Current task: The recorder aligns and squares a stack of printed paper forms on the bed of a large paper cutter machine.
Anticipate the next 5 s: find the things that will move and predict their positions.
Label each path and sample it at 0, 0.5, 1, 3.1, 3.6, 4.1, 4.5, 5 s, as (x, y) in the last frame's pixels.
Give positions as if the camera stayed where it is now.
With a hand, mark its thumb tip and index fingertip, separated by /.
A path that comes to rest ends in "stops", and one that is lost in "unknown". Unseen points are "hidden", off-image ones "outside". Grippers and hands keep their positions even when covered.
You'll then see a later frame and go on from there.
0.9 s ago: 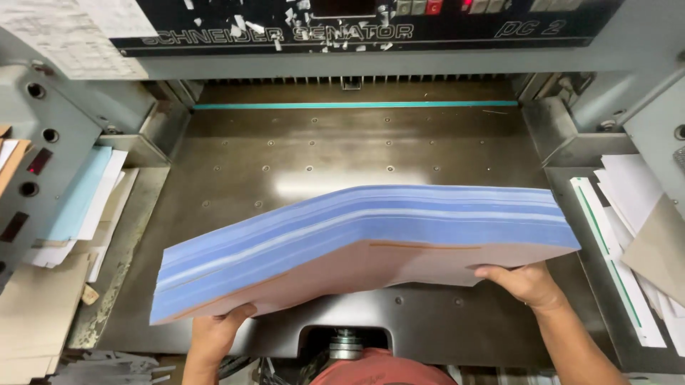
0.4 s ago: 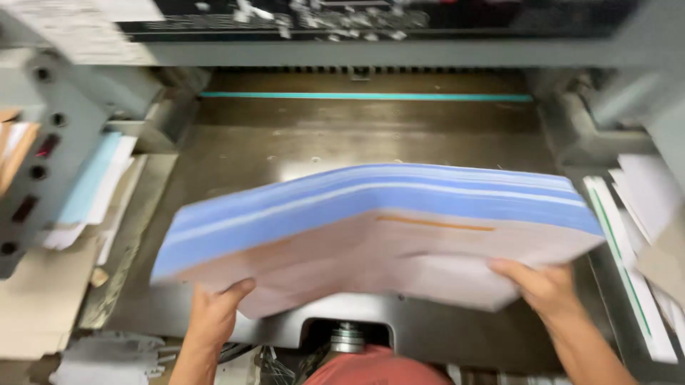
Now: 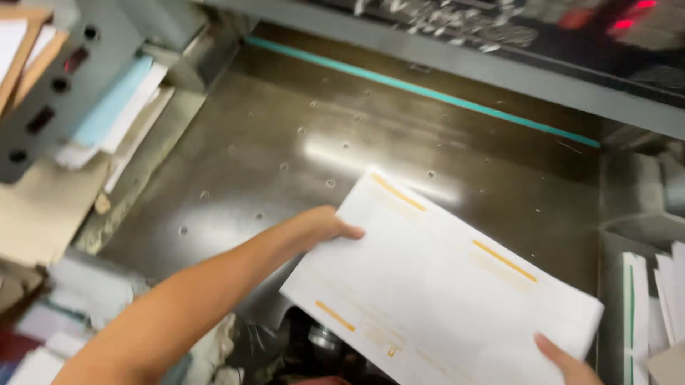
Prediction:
stack of white printed forms with blue edges: (441, 291) (469, 282) (484, 267) hidden hidden (335, 173) (335, 100) (315, 82)
left hand: (363, 235)/(360, 235) (437, 172)/(426, 156) (397, 345)/(389, 295) unknown

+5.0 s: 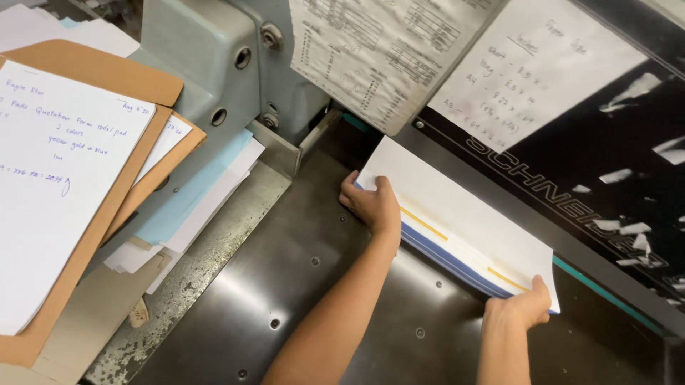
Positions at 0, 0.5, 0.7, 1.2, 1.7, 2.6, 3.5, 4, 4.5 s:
stack of white printed forms with blue edges: (458, 222) (460, 219) (462, 217) (457, 213) (422, 197) (420, 190) (431, 188) (421, 194) (419, 187)
left hand: (378, 182)/(355, 174) (375, 177)/(354, 170) (378, 174)/(354, 169) (316, 229)/(308, 217) (318, 240)/(311, 227) (323, 241)/(310, 224) (389, 124)/(383, 103) stops
right hand: (532, 282)/(542, 298) (527, 276)/(536, 291) (540, 277)/(542, 279) (525, 282)/(529, 272) (504, 261)/(493, 252) (495, 256)/(487, 254) (387, 130)/(386, 116) (509, 192)/(520, 198) (461, 213)/(466, 206)

